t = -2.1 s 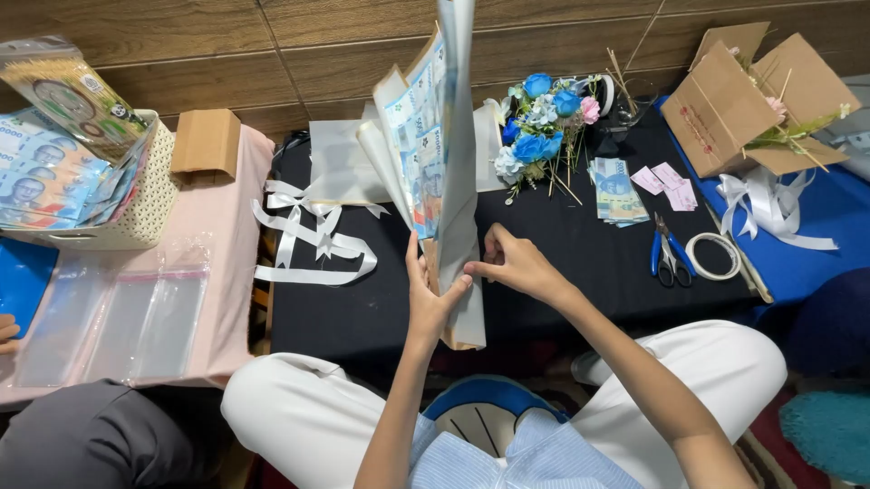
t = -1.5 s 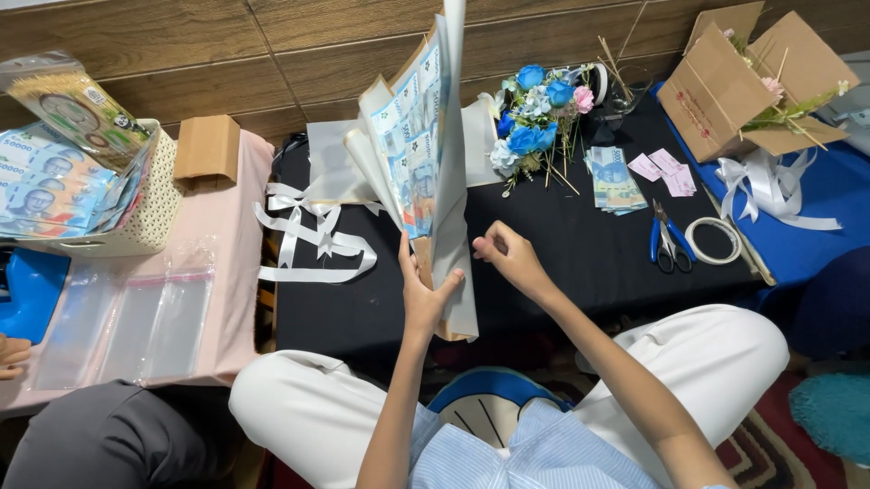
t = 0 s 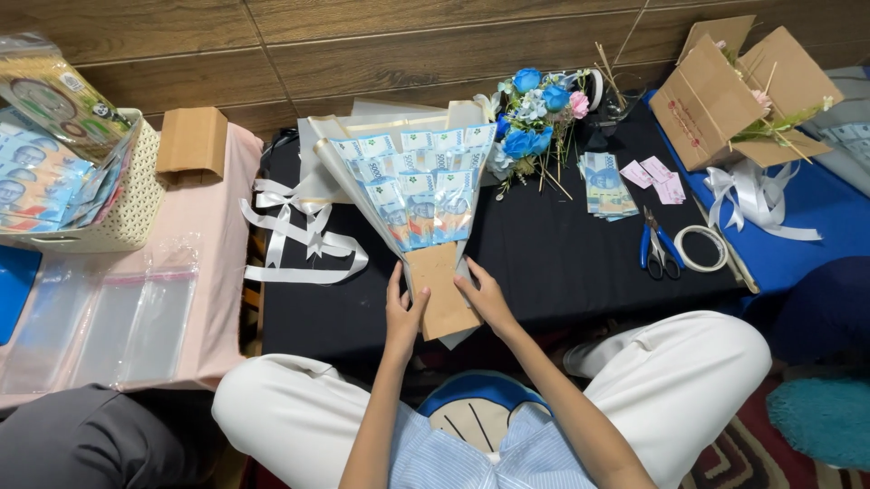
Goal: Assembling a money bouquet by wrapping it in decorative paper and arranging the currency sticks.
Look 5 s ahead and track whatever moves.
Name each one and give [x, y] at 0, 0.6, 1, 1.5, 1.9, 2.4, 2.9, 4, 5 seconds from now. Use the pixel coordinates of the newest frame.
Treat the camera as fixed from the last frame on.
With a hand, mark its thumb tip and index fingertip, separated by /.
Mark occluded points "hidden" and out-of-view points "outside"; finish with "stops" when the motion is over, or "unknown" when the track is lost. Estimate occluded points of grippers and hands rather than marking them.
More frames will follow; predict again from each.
money bouquet with blue banknotes: [419, 211] [428, 206] [401, 196] [353, 196] [356, 183] [338, 184] [326, 180] [330, 183] [407, 209]
gold-edged grey wrapping sheet: hidden hidden hidden [439, 145] [443, 140] [427, 139] [422, 142] [474, 229] [586, 264]
left hand: [429, 284]/[398, 259] [434, 279]/[399, 253] [420, 270]/[378, 246] [372, 261]/[342, 240] [373, 256]/[343, 238] [355, 261]/[335, 241] [335, 271]/[330, 246] [342, 269]/[333, 244] [412, 273]/[377, 245]
right hand: [449, 272]/[464, 257] [458, 280]/[471, 254] [439, 276]/[448, 245] [471, 189]/[461, 175] [465, 173]/[462, 178] [457, 175]/[449, 177] [453, 176]/[445, 184] [525, 251]/[523, 249] [639, 246]/[629, 229]

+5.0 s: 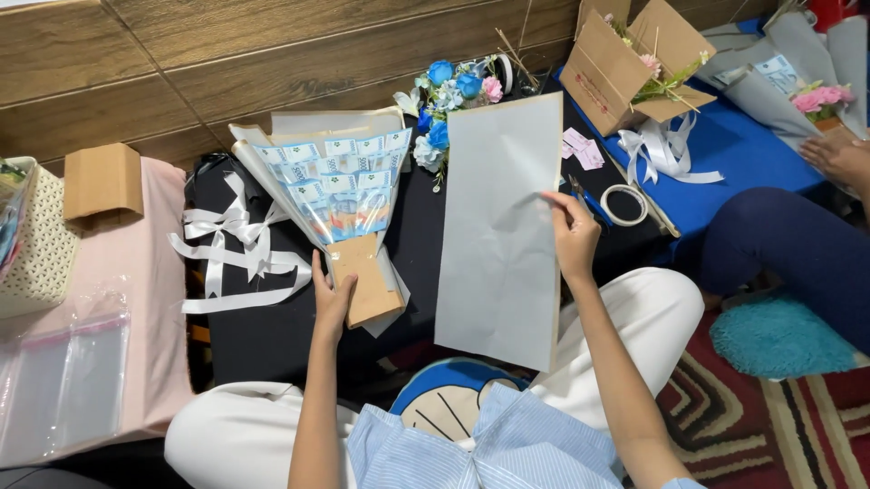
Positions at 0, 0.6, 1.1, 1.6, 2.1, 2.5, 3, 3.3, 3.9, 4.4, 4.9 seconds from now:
money bouquet with blue banknotes: [340, 211] [319, 221] stops
gold-edged grey wrapping sheet: [500, 228] [432, 231] [427, 243] [459, 235] [449, 230] [445, 232] [426, 235] [425, 239] [422, 235] [421, 237] [415, 232]
left hand: [353, 272]/[314, 251] [342, 277]/[295, 260] [410, 328]/[411, 313] [445, 334]/[446, 307] [430, 338]/[438, 308] [422, 336]/[436, 307] [425, 341]/[438, 310] [442, 346]/[442, 310] [427, 335]/[434, 305] [434, 326]/[433, 302] [431, 323]/[425, 302]
right hand: [555, 205]/[542, 192] [473, 189]/[473, 164] [470, 265]/[480, 258] [512, 255]/[516, 254] [500, 242]/[501, 235] [488, 278]/[502, 249] [480, 286]/[465, 270] [464, 297]/[459, 264] [439, 298]/[440, 271] [433, 298]/[441, 269] [426, 276]/[430, 246]

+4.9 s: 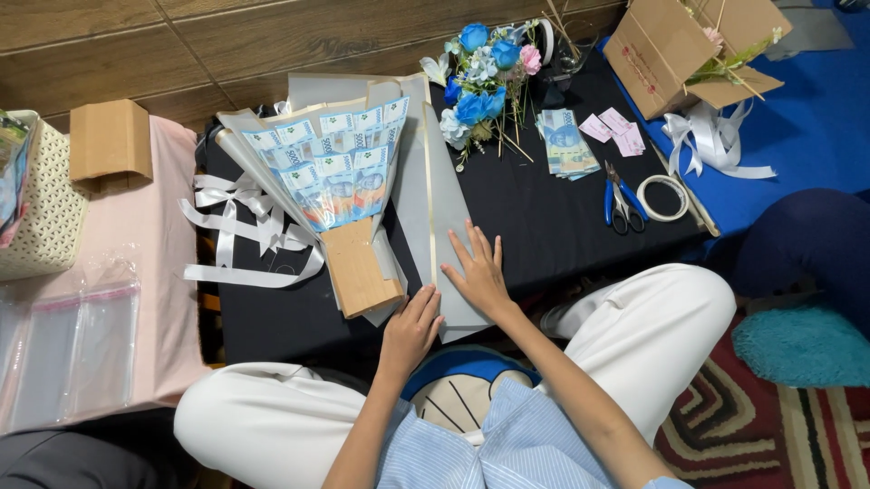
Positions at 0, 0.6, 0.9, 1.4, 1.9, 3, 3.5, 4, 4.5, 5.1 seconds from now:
money bouquet with blue banknotes: [337, 200] [337, 200] [337, 200] [341, 194] [292, 198] stops
gold-edged grey wrapping sheet: [432, 217] [424, 211] [425, 214] [425, 214] [410, 206] stops
left hand: [444, 315]/[439, 292] [427, 307]/[430, 287] [354, 288]/[341, 267] [357, 286]/[311, 275] [314, 286]/[276, 282] [413, 300]/[406, 274] [424, 299]/[405, 259] [436, 299]/[403, 239] [438, 300]/[405, 246] [439, 305]/[408, 255]
right hand: [441, 265]/[448, 233] [425, 262]/[439, 231] [426, 263]/[440, 232] [425, 265]/[438, 230] [407, 253]/[422, 221] [410, 257]/[431, 223] [409, 254]/[428, 219] [415, 253]/[433, 220] [417, 252]/[439, 220] [413, 256]/[425, 224]

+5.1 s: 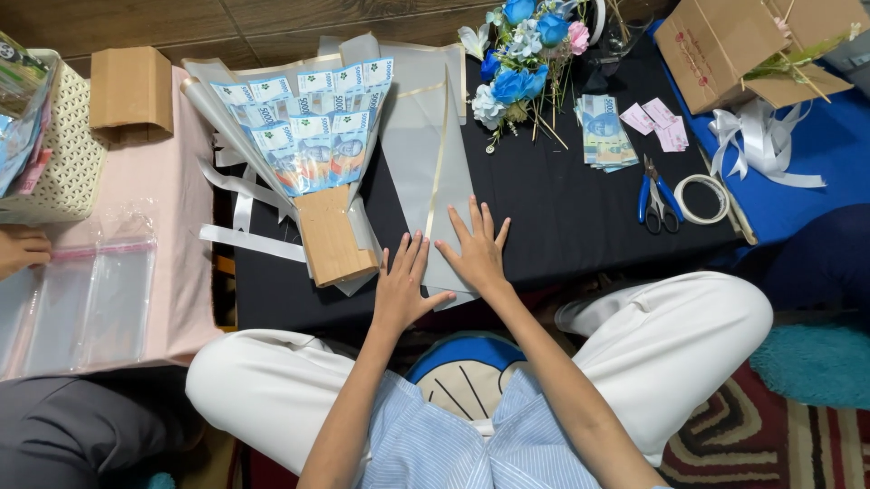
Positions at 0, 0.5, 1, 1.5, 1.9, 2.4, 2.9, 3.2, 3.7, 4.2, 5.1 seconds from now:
left hand: [457, 294]/[429, 240] [443, 277]/[427, 240] [443, 277]/[435, 244] [443, 279]/[436, 245] [443, 279]/[434, 245] [440, 280]/[431, 247] [442, 282]/[430, 251] stops
right hand: [435, 241]/[450, 209] [438, 244]/[454, 211] [439, 243]/[456, 211] [439, 236]/[458, 199] [431, 205]/[446, 170] [427, 208]/[444, 174] stops

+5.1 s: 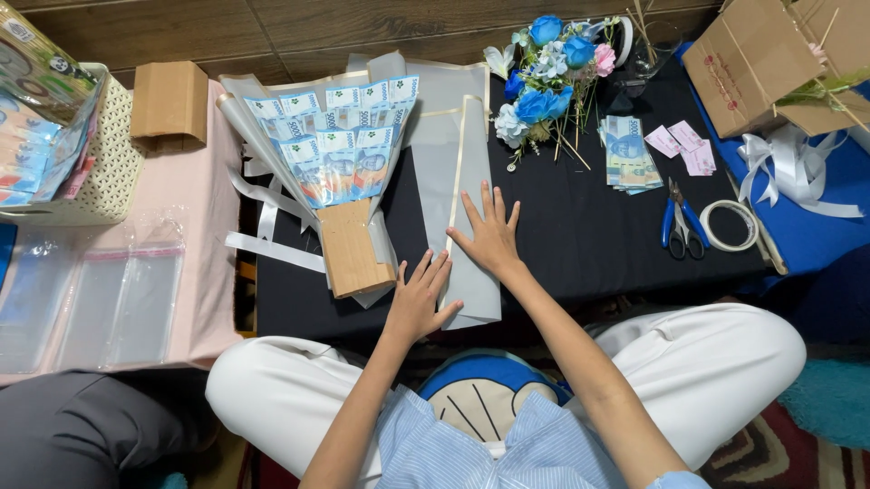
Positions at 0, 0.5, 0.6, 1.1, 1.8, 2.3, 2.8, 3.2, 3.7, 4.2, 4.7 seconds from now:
left hand: [465, 301]/[452, 262] [448, 277]/[452, 254] [449, 277]/[453, 254] [435, 268]/[449, 251] [442, 271]/[450, 250] stops

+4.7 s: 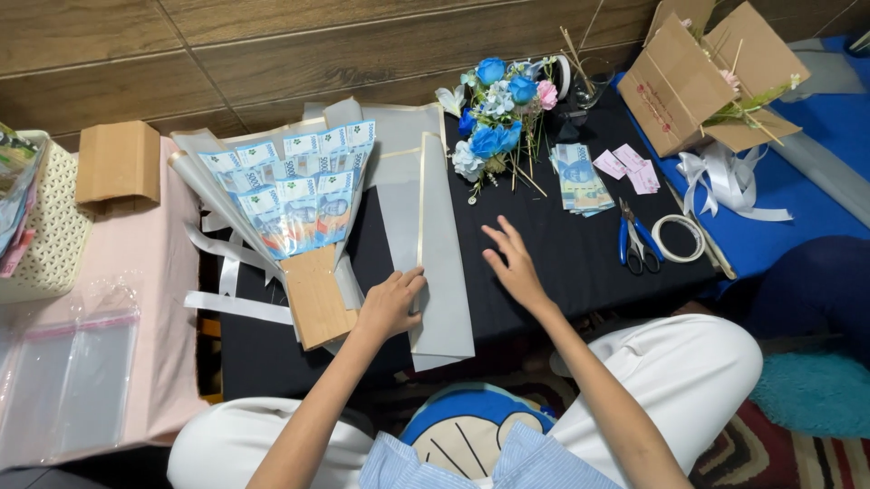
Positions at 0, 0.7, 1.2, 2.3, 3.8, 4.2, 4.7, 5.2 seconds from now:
small piece of clear tape: hidden [579, 115] [580, 109] [577, 118] [438, 239] [431, 236] [426, 241] [424, 243]
left hand: [417, 317]/[420, 286] [415, 313]/[424, 283] [415, 312]/[423, 282] [416, 311]/[425, 282] [416, 322]/[421, 256] stops
right hand: [487, 250]/[483, 227] [589, 104]/[581, 107] [580, 104]/[581, 108] [581, 120]/[577, 121] [431, 296]/[433, 237] [414, 300]/[424, 233] [409, 304]/[423, 238] [415, 300]/[424, 241]

